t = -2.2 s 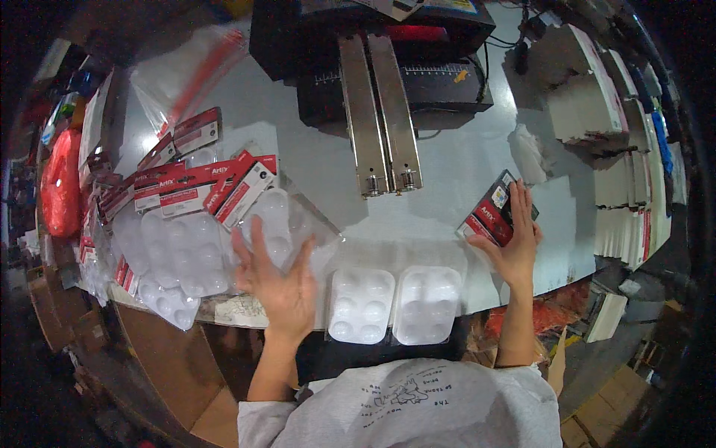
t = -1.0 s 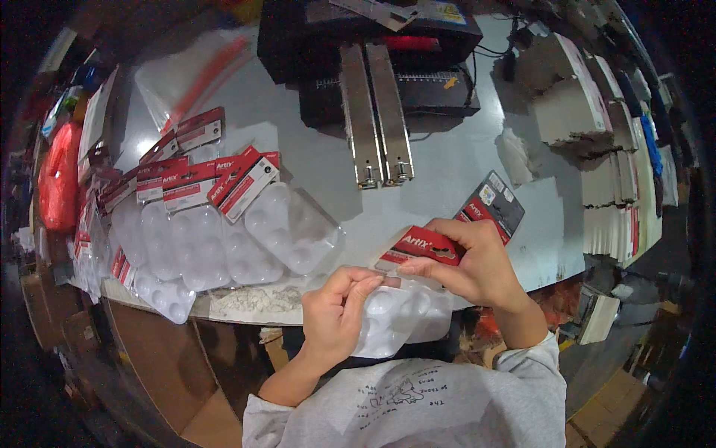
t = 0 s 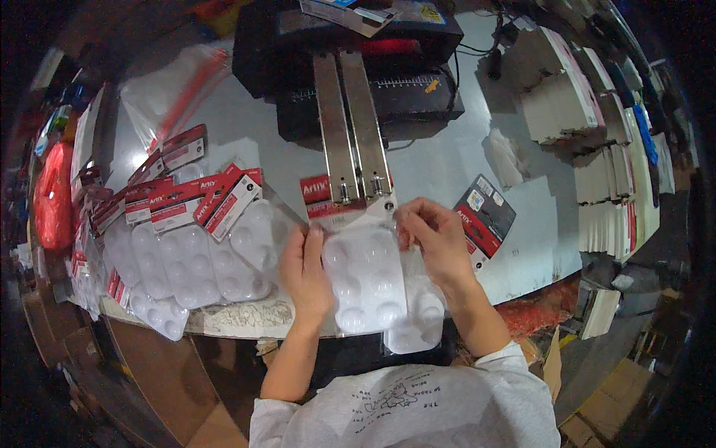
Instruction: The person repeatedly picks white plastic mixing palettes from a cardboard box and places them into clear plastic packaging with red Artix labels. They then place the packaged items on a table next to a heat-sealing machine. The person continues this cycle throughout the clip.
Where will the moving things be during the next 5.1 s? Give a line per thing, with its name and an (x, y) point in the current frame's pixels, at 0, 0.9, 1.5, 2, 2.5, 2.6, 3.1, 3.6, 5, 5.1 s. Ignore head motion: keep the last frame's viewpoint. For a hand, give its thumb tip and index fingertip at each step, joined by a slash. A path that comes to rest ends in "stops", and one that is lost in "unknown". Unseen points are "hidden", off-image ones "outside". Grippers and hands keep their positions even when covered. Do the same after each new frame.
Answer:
bagged white mixing palette: (365, 279) (235, 240) (235, 240) (235, 240) (235, 240) (235, 240) (235, 240) (235, 240) hidden hidden
red Artix header card: (347, 198) (223, 172) stops
bagged white mixing palette: (420, 314) (415, 314) (386, 325) (366, 317) (358, 313) (357, 312) (365, 290) (326, 279) (241, 274) (241, 274)
red Artix header card: (481, 218) (471, 215) (407, 260) (377, 258) (354, 244) (353, 244) (349, 215) (308, 202) (234, 207) (234, 207)
bagged white mixing palette: hidden hidden hidden (415, 318) (415, 318) (415, 318) (415, 318) (415, 318) (378, 325) (369, 318)
red Artix header card: hidden hidden (474, 212) (474, 212) (474, 212) (474, 212) (474, 212) (474, 212) (394, 266) (380, 256)
left hand: (314, 229)/(324, 235) (400, 284)/(386, 279) (368, 292)/(368, 289) (338, 278)/(342, 279) (313, 269)/(326, 276) (314, 266)/(326, 274) (312, 243)/(323, 251) (269, 234)/(266, 224) (362, 287)/(361, 291) (345, 279)/(348, 284)
right hand: (402, 217)/(397, 224) (455, 239)/(493, 192) (399, 281)/(408, 256) (407, 275)/(413, 254) (406, 282)/(400, 285) (405, 278)/(399, 282) (402, 237)/(395, 243) (450, 205)/(446, 193) (393, 287)/(406, 261) (401, 272)/(412, 253)

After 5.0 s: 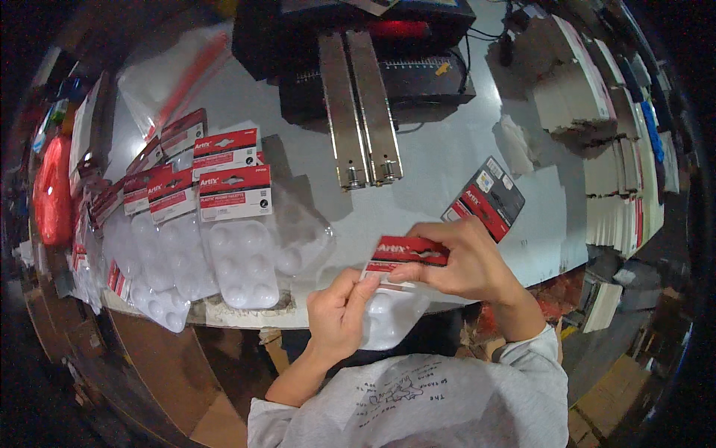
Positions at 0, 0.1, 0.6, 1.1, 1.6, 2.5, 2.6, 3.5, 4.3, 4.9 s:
bagged white mixing palette: (386, 317) (378, 310) (374, 293) (371, 273) (365, 247) hidden hidden hidden hidden hidden
red Artix header card: (405, 256) (390, 245) (361, 216) (358, 198) (346, 171) hidden hidden hidden hidden hidden
left hand: (369, 276)/(367, 280) (351, 268)/(354, 273) (318, 240)/(335, 250) (318, 222)/(331, 234) (318, 196)/(326, 207) (284, 220)/(277, 188) (267, 191)/(265, 164) (442, 197)/(464, 164) (421, 209)/(439, 174) (403, 211)/(419, 176)
right hand: (401, 276)/(414, 249) (410, 261)/(421, 241) (411, 244)/(410, 252) (412, 218)/(408, 225) (419, 184)/(408, 197) (505, 398)/(510, 397) (493, 420)/(499, 420) (432, 414)/(445, 430) (433, 421)/(443, 429) (428, 417)/(442, 426)

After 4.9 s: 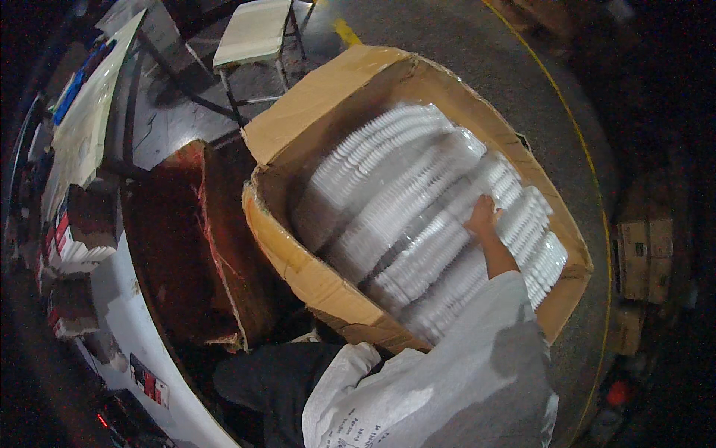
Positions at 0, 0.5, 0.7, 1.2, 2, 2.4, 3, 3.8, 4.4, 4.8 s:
stack of bagged white palettes: (475, 190) (476, 195) (400, 232) (272, 439) hidden hidden hidden hidden (269, 447) outside
stack of bagged white palettes: hidden hidden hidden hidden hidden hidden (497, 177) (490, 177) (225, 320) (177, 440)
left hand: (184, 417)/(165, 414) (188, 431)/(168, 430) (220, 423)/(188, 411) (239, 418)/(248, 396) unknown
right hand: (469, 223)/(483, 195) (474, 217)/(485, 185) (429, 246)/(415, 209) (265, 394)/(253, 377) (465, 215)/(469, 205) (484, 199)/(486, 192) (489, 197)/(512, 158) (490, 194)/(507, 165) (272, 354)/(220, 289) outside/(160, 426)

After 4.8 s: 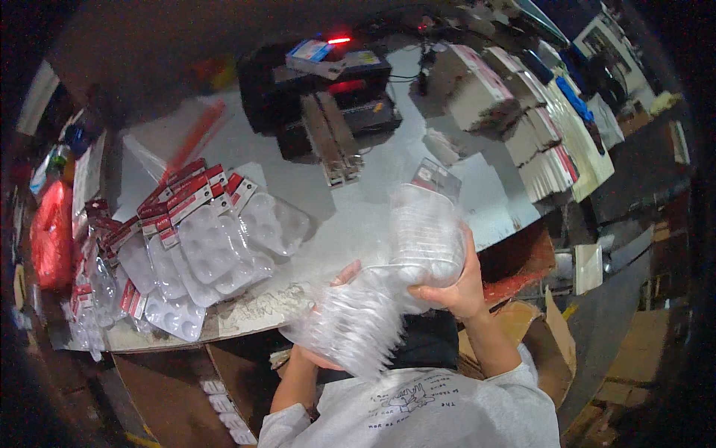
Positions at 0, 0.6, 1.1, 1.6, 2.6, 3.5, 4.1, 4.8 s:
stack of bagged white palettes: (352, 325) (306, 327) (330, 292) (339, 293) (319, 301) (383, 283) (328, 342) (344, 343)
stack of bagged white palettes: (425, 237) (356, 264) (398, 256) (446, 234) (422, 229) (455, 229) stops
left hand: (342, 284)/(354, 276) (288, 327)/(318, 295) (312, 330)/(340, 258) (299, 330)/(330, 260) (306, 329)/(334, 267) (360, 308)/(376, 265) (323, 337)/(339, 287) (340, 336)/(350, 293)
right hand: (415, 294)/(446, 221) (359, 298)/(379, 234) (427, 284)/(415, 216) (458, 259)/(437, 200) (411, 269)/(414, 234) (445, 286)/(468, 217) (413, 283)/(410, 252) (425, 332)/(403, 287)

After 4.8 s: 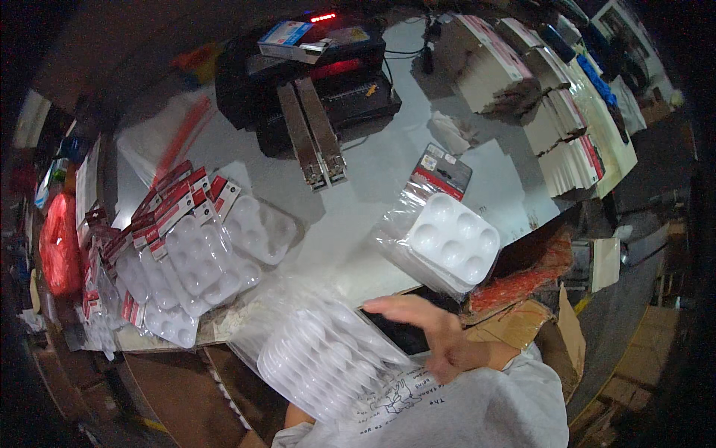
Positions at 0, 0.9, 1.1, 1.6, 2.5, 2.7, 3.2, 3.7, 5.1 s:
stack of bagged white palettes: (319, 358) (329, 302) (336, 290) (338, 290) (335, 290) (336, 290) (330, 284) stops
stack of bagged white palettes: (451, 243) (388, 275) (401, 264) (404, 265) (398, 273) stops
bagged white mixing palette: hidden hidden hidden hidden hidden hidden (326, 267) (318, 247) (337, 265)
red Artix header card: (439, 177) (439, 177) (439, 177) (439, 177) (439, 177) (439, 177) (433, 175) (435, 179) (330, 209)
left hand: (320, 347)/(336, 298) (339, 298)/(304, 266) (352, 291)/(307, 253) (351, 295)/(307, 260) (348, 293)/(306, 266) (346, 294)/(304, 263) (297, 258)/(285, 259) (281, 264)/(275, 265) (296, 245)/(310, 244)
right hand: (398, 361)/(375, 312) (403, 293)/(426, 242) (411, 291)/(432, 236) (416, 271)/(430, 211) (401, 284)/(417, 221) (407, 274)/(424, 219) (424, 217)/(450, 154) (422, 209)/(440, 167) (388, 225)/(387, 238)

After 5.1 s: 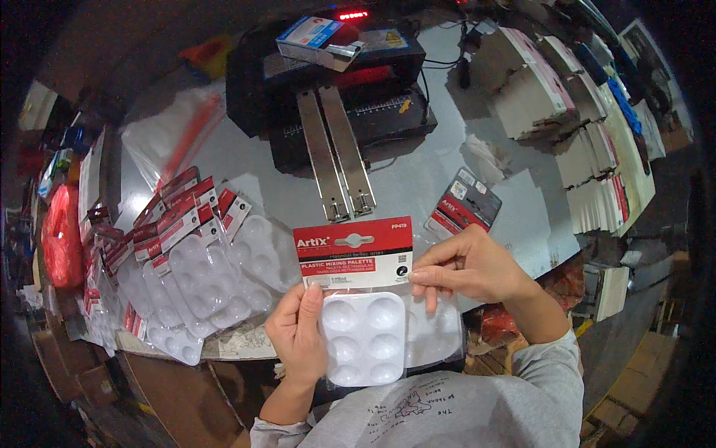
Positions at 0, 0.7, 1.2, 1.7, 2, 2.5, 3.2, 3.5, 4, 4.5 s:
bagged white mixing palette: (201, 277) (201, 277) (201, 277) (201, 277) (201, 277) (201, 277) (210, 275) (194, 265) (149, 277) hidden
red Artix header card: (178, 227) (178, 227) (178, 227) (178, 227) (178, 227) (178, 227) (189, 227) (174, 213) (129, 235) hidden
bagged white mixing palette: (364, 339) (362, 290) (357, 298) (248, 301) (241, 281) (241, 281) (258, 247) (247, 246) (182, 264) (195, 293)
red Artix header card: (354, 253) (340, 214) (336, 219) (221, 225) (234, 214) (234, 214) (248, 209) (225, 216) (172, 236) hidden
pile of packaged palettes: (152, 289) (152, 289) (152, 289) (152, 289) (152, 289) (152, 289) (152, 289) (139, 291) (110, 312) (137, 280)
left hand: (312, 287)/(327, 284) (314, 246)/(321, 261) (304, 253)/(312, 260) (202, 262)/(206, 257) (242, 286)/(224, 272) (307, 324)/(266, 322) (276, 250)/(257, 241) (271, 234)/(249, 222) (208, 249)/(195, 242) (183, 286)/(163, 264)
right hand: (415, 276)/(412, 286) (386, 221)/(387, 234) (400, 219)/(398, 211) (413, 286)/(416, 230) (429, 270)/(439, 220) (440, 275)/(448, 230) (456, 261)/(460, 222) (469, 256)/(474, 219) (463, 251)/(469, 216) (465, 210)/(487, 168)

